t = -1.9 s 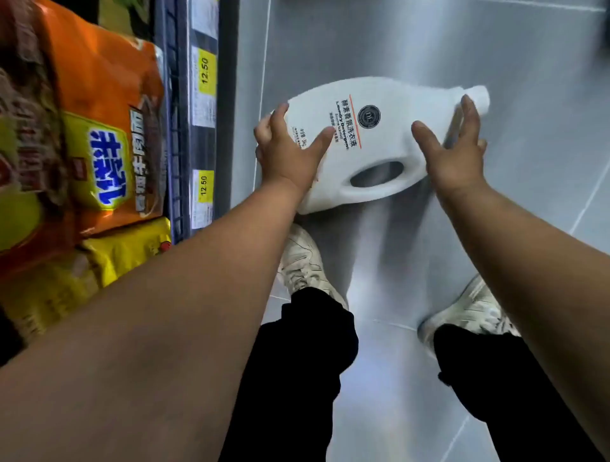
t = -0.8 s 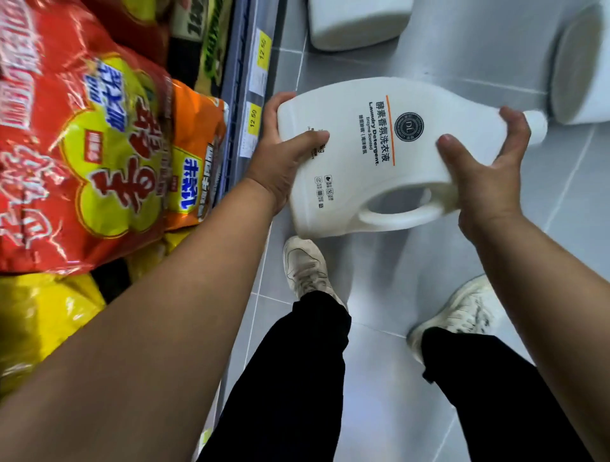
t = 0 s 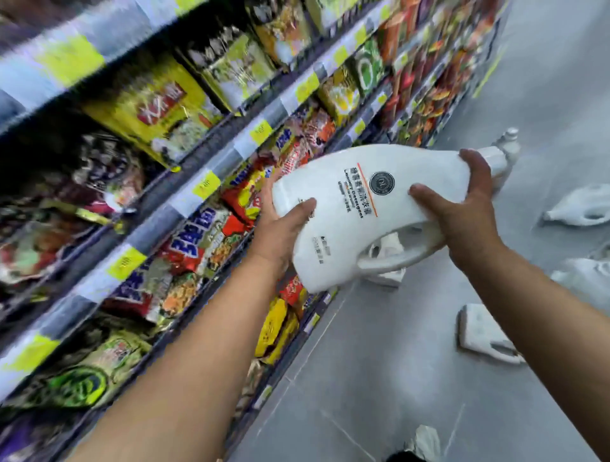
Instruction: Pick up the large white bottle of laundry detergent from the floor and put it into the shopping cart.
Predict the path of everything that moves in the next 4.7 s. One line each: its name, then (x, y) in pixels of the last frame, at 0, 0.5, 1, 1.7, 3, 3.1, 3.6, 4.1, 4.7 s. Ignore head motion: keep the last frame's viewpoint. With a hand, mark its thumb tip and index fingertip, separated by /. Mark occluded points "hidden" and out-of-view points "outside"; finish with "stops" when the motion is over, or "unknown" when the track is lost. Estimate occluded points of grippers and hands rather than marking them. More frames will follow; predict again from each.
large white detergent bottle: (374, 210) outside hidden hidden hidden hidden outside outside outside
left hand: (312, 205)/(282, 174) outside unknown
right hand: (412, 184)/(455, 150) (86, 142)/outside unknown

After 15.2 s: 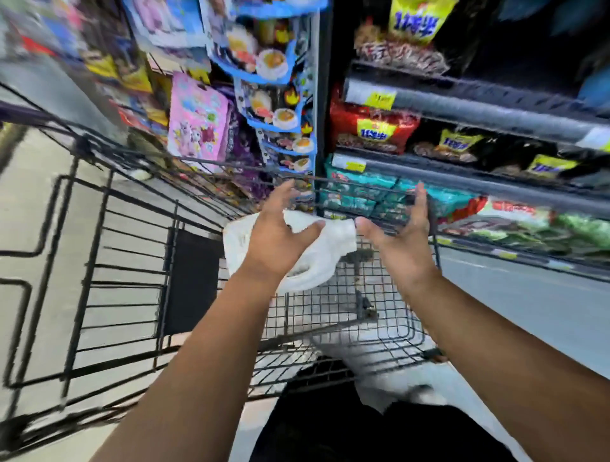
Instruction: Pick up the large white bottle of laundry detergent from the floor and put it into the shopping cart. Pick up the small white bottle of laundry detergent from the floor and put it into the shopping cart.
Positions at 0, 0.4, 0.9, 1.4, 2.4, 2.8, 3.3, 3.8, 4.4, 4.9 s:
left hand: (329, 223)/(302, 182) outside/(592, 171) outside unknown
right hand: (363, 217)/(425, 181) outside unknown

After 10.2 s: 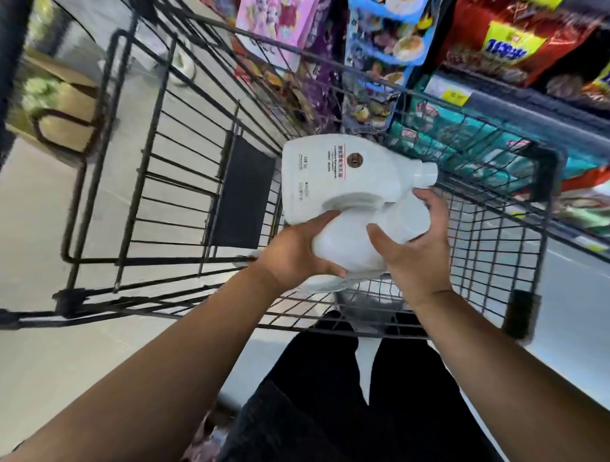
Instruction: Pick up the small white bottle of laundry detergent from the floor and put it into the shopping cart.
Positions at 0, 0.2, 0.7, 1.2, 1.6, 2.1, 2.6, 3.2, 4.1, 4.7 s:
small white detergent bottle: (360, 243) (351, 239) (321, 241) (318, 250) (318, 250) hidden hidden hidden hidden hidden
left hand: (344, 275)/(337, 213) (335, 272)/(337, 222) (307, 269)/(309, 225) (322, 257)/(316, 201) (532, 307)/(554, 185) unknown
right hand: (370, 227)/(409, 192) (351, 235)/(387, 201) (305, 245)/(331, 217) (345, 247)/(374, 204) outside unknown

